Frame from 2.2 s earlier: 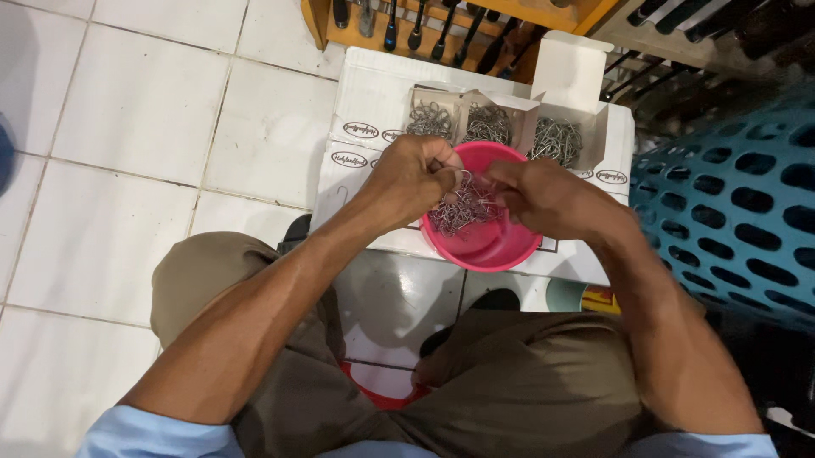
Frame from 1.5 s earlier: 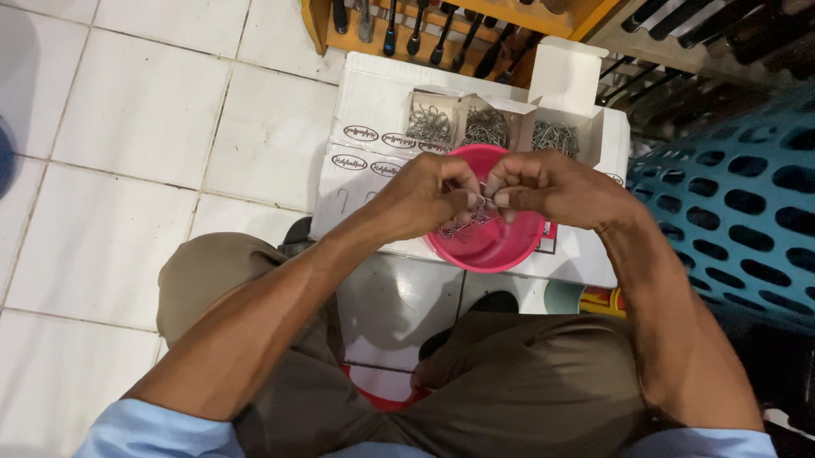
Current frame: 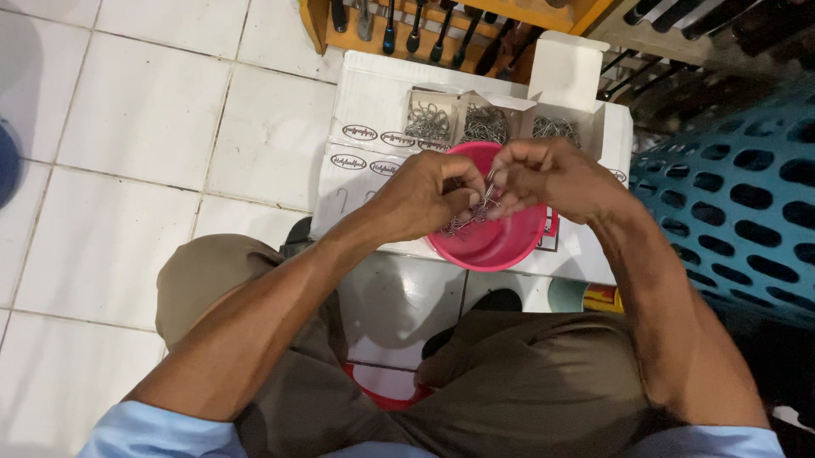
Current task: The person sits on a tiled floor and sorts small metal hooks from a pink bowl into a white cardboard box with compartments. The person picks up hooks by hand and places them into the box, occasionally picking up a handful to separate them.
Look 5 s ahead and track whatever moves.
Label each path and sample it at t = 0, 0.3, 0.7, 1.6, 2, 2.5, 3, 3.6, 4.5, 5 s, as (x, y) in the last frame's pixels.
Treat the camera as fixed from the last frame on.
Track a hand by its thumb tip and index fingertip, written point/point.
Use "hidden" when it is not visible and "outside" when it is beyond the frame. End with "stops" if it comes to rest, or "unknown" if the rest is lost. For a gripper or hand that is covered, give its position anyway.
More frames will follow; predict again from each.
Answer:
small metal hook: (480, 196) (474, 189) (473, 179) (466, 152) (469, 162) (457, 150) (457, 167) (459, 171) stops
small metal hook: (490, 186) (490, 176) (485, 190) (460, 176) (478, 163) (538, 118) hidden hidden hidden hidden
left hand: (474, 198)/(486, 199) (467, 188)/(479, 188) (464, 177)/(474, 174) (467, 158)/(468, 155) (470, 168)/(475, 167) (450, 161)/(457, 162) (452, 176)/(461, 178) stops
right hand: (496, 181)/(483, 179) (504, 181)/(484, 181) (502, 200)/(489, 201) (467, 180)/(462, 179) (477, 170)/(474, 160) (537, 122)/(536, 113) (528, 124)/(516, 111) (474, 212)/(456, 202) (447, 223)/(464, 221) (479, 198)/(469, 195)

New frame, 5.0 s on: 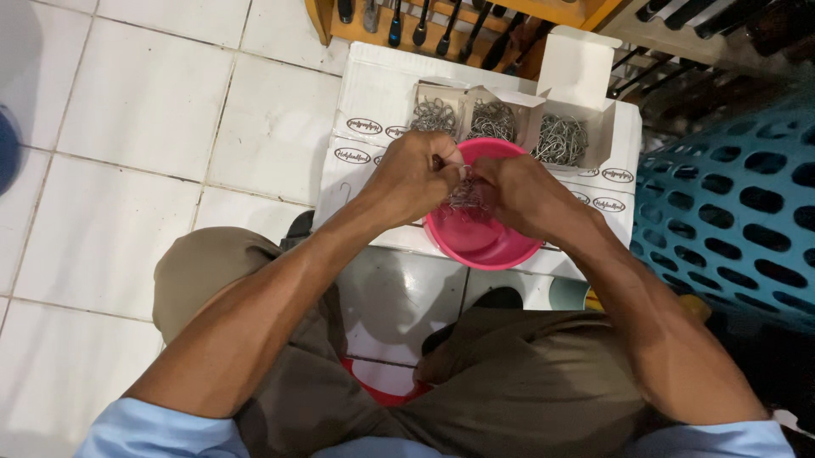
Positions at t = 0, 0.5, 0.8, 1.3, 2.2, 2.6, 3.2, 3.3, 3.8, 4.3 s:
small metal hook: (466, 169) (465, 168) (465, 168) (466, 167) (467, 170) (465, 171) (467, 170) (468, 171) (473, 172) (485, 181)
small metal hook: hidden hidden hidden hidden hidden hidden (490, 200) (487, 199) (484, 191) (495, 180)
left hand: (457, 173)/(466, 170) (456, 173)/(462, 172) (459, 173)/(465, 172) (459, 173)/(466, 171) (459, 172)/(465, 171) (458, 174)/(463, 175) (461, 175)/(464, 176) (463, 173)/(468, 174) (465, 175)/(473, 174) (475, 185)/(487, 183)
right hand: (484, 195)/(474, 192) (479, 208)/(483, 203) (493, 195)/(478, 190) (509, 183)/(492, 193) (483, 207)/(489, 210) (482, 217)/(488, 216) (505, 206)/(497, 205) (507, 204)/(496, 203) (501, 197)/(491, 200) (509, 184)/(501, 168)

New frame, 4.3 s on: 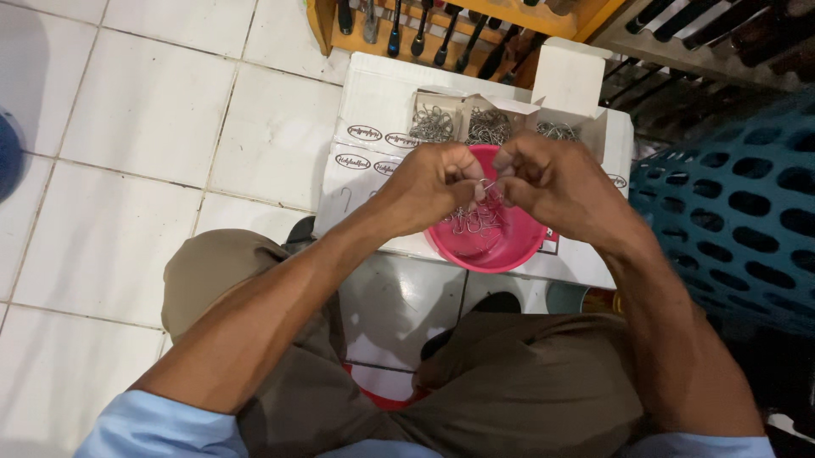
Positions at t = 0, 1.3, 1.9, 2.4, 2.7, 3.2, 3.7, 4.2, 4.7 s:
pink plastic bowl: (485, 209) (485, 209) (485, 209) (485, 209) (485, 209) (485, 209) (485, 209) (482, 212) (463, 227)
small metal hook: (483, 184) (479, 178) (474, 188) (465, 174) (463, 175) (463, 176) (463, 177) hidden hidden
small metal hook: (492, 183) (489, 179) (483, 189) (537, 131) hidden hidden hidden hidden hidden
left hand: (473, 189)/(484, 187) (468, 186)/(477, 180) (470, 189)/(475, 186) (461, 178)/(464, 181) (460, 177)/(465, 183) (454, 179)/(462, 184) (454, 184)/(459, 189) (452, 197)/(455, 203) (426, 242)/(428, 241)
right hand: (505, 187)/(497, 172) (497, 182)/(488, 179) (493, 187)/(483, 184) (544, 133)/(542, 126) (527, 141)/(522, 135) (522, 139)/(517, 134) (509, 162)/(504, 165) (459, 219)/(468, 209) (431, 249)/(440, 239)

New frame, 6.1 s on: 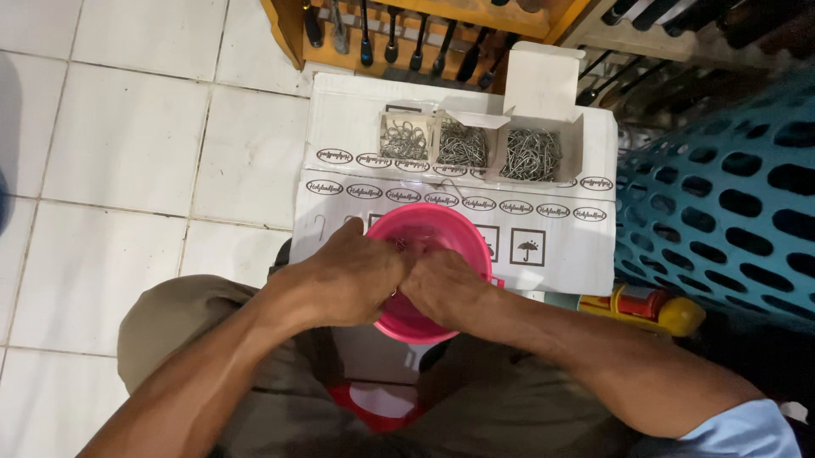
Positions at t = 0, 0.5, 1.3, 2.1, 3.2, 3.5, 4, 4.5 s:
pink plastic bowl: (427, 272) (425, 269) (411, 293) (424, 284) (456, 225) stops
small metal hook: hidden hidden hidden hidden hidden hidden (425, 185) (442, 212)
left hand: (370, 305)/(386, 296) (375, 266)/(393, 243) (366, 265)/(381, 260) (374, 274)/(387, 252) (404, 218)/(414, 196) (402, 217)/(418, 196) (412, 187)/(413, 192) (432, 216)/(446, 207)
right hand: (400, 286)/(420, 292) (398, 286)/(415, 290) (468, 204)/(470, 209) (477, 157)/(489, 162) (440, 251)/(445, 251) (444, 246)/(455, 247) (476, 226)/(462, 220) (452, 215)/(450, 206)

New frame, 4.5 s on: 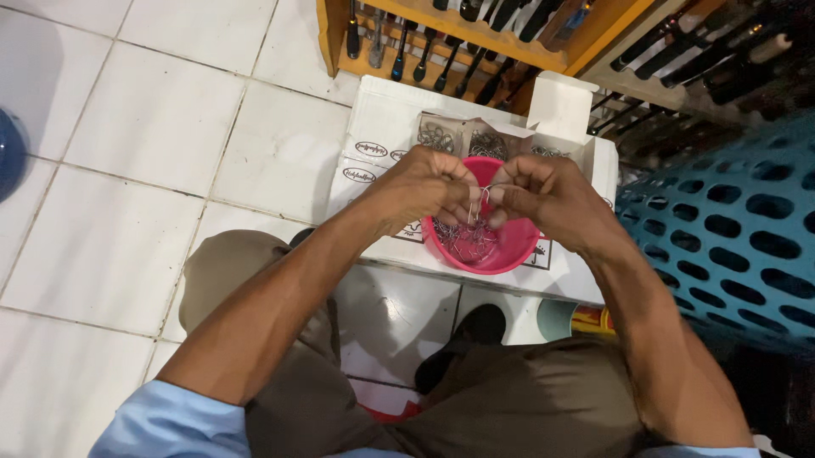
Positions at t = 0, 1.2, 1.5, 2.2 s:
small metal hook: (492, 191) (516, 115) hidden hidden
left hand: (473, 196)/(482, 192) (451, 198)/(451, 203) (450, 193)/(444, 206) (460, 266)/(461, 266)
right hand: (491, 196)/(488, 190) (512, 127)/(505, 125) (582, 175)/(574, 187) (550, 202)/(548, 201)

